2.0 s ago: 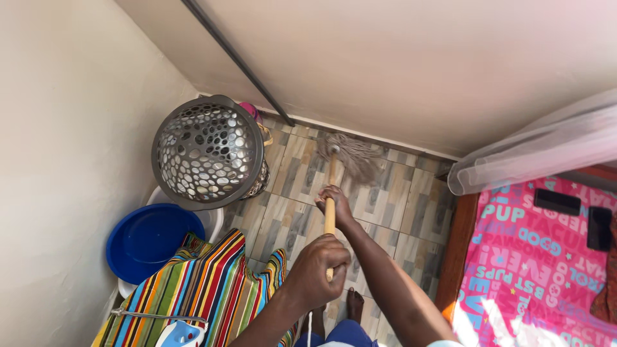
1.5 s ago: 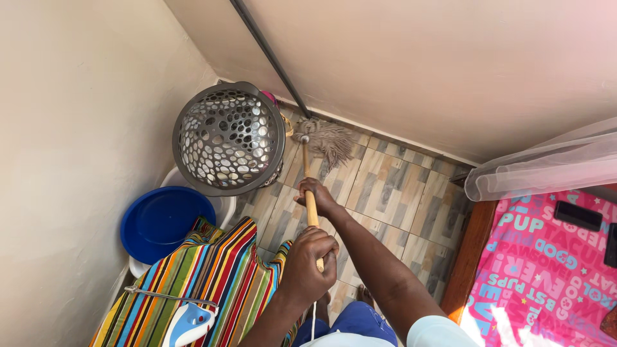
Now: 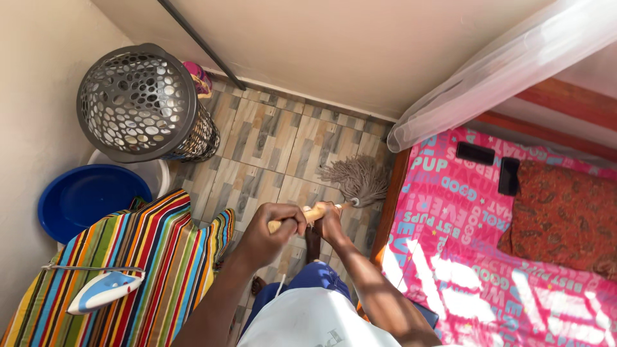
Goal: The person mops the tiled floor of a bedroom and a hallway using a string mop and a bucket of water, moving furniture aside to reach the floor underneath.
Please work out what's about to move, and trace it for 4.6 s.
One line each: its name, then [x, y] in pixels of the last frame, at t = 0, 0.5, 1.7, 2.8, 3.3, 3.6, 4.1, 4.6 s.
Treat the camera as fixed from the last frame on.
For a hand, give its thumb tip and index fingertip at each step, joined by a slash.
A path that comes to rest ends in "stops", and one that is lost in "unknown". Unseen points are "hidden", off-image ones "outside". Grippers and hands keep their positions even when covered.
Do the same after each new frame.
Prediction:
string mop with wooden handle: [333, 206] [213, 233] [318, 266] [216, 282] [251, 313] [282, 300] [339, 324] outside
left hand: [294, 224]/[296, 233] [187, 331]/[187, 332] [244, 316]/[256, 317] outside outside outside outside outside
right hand: [311, 213]/[314, 215] [204, 243]/[217, 242] [298, 267]/[302, 266] [214, 292]/[223, 290] [230, 320]/[235, 312] [249, 316]/[251, 311] [313, 311]/[321, 313] outside

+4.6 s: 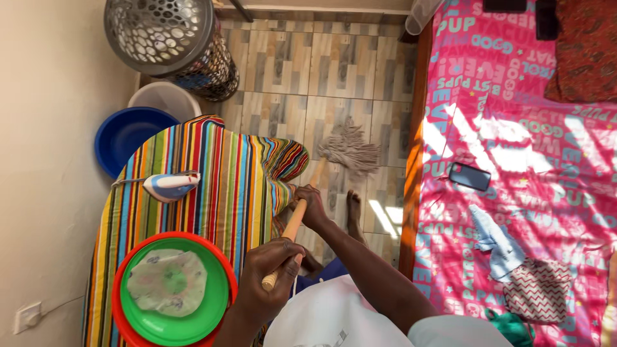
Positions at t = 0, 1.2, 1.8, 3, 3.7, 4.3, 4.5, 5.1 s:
string mop with wooden handle: [314, 180] [377, 207] [391, 249] [314, 315] [399, 244] outside outside outside
left hand: [299, 256]/[302, 256] [319, 272]/[327, 266] [367, 304]/[371, 307] outside [366, 310]/[376, 310] outside outside outside
right hand: [291, 203]/[299, 203] [342, 224]/[346, 223] [347, 244]/[356, 245] [294, 323]/[297, 317] [368, 236]/[375, 238] [351, 306]/[358, 312] outside [302, 316]/[308, 323]

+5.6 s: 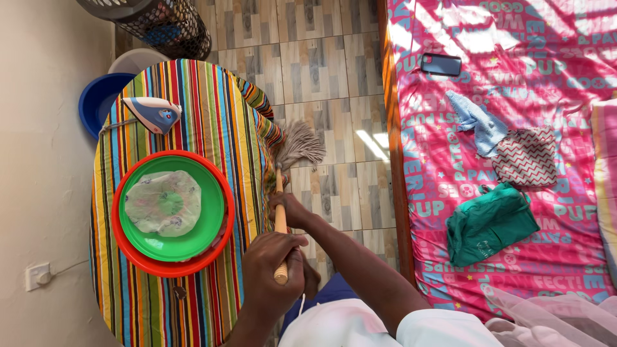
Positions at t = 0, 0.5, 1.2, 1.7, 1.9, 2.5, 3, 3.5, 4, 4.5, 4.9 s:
string mop with wooden handle: [280, 189] [307, 213] [358, 243] [329, 282] [343, 244] [298, 213] [297, 256] [348, 257] [335, 328] outside outside
left hand: [295, 250]/[302, 241] [237, 264]/[246, 253] [292, 265]/[301, 270] outside outside [330, 320]/[340, 314] [249, 318]/[255, 308] [264, 317]/[276, 310] outside outside outside
right hand: [271, 214]/[278, 212] [283, 238]/[284, 233] [332, 242]/[336, 242] [319, 261]/[325, 273] [332, 234]/[335, 243] [286, 230]/[294, 229] [275, 271]/[278, 265] [318, 259]/[322, 257] [310, 298]/[315, 300] [239, 332]/[246, 330] outside

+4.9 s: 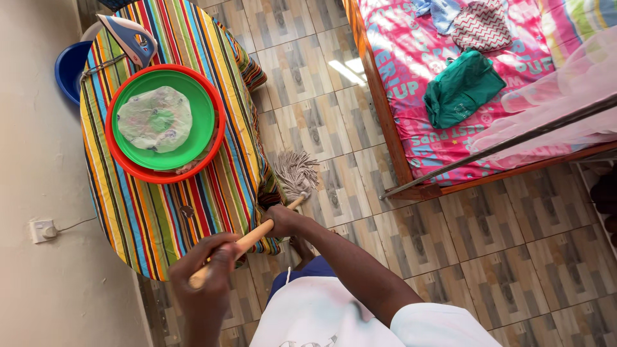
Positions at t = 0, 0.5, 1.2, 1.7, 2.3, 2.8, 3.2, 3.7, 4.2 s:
string mop with wooden handle: [284, 211] [323, 202] [360, 221] [290, 291] outside outside outside outside outside
left hand: [225, 247]/[234, 237] [254, 269]/[265, 262] [314, 261]/[324, 260] [230, 341]/[239, 341] outside outside outside outside outside
right hand: [267, 236]/[269, 230] [300, 225]/[302, 221] [326, 219]/[332, 219] [270, 263]/[275, 266] [275, 342]/[281, 341] outside outside outside outside

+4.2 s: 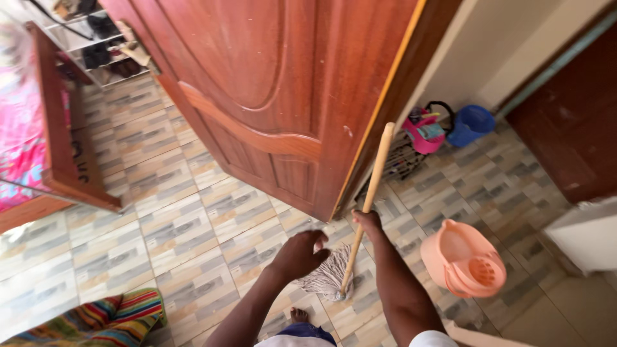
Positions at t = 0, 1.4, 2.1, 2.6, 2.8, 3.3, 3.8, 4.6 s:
oval table with striped tablecloth: [96, 325] [96, 325] [96, 325] [96, 325] [96, 325] outside outside outside
left hand: [327, 251]/[324, 242] outside outside outside outside outside outside outside
right hand: [350, 207]/[353, 214] [107, 329]/[91, 314] [36, 298]/[42, 297] outside/[4, 307] [10, 312]/[19, 310] outside outside [16, 268]/[24, 268]

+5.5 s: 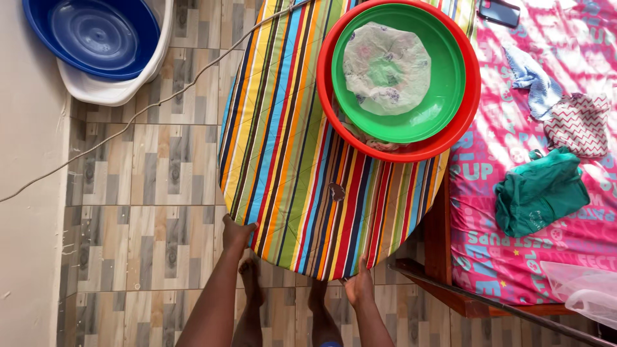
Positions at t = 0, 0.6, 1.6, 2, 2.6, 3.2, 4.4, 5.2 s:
oval table with striped tablecloth: [339, 111] [365, 115] [359, 115] stops
blue and white clothes iron: outside outside outside outside outside outside outside [347, 9]
iron's white plug and cord: outside outside outside outside [69, 189] outside outside [341, 23]
left hand: [257, 224]/[232, 219] [299, 267]/[296, 254] [36, 341]/[27, 338] [94, 329]/[93, 328] [37, 275]/[37, 270] outside outside outside
right hand: [365, 255]/[360, 253] [410, 251]/[410, 254] outside outside [83, 200]/[104, 190] outside outside [324, 12]/[326, 3]

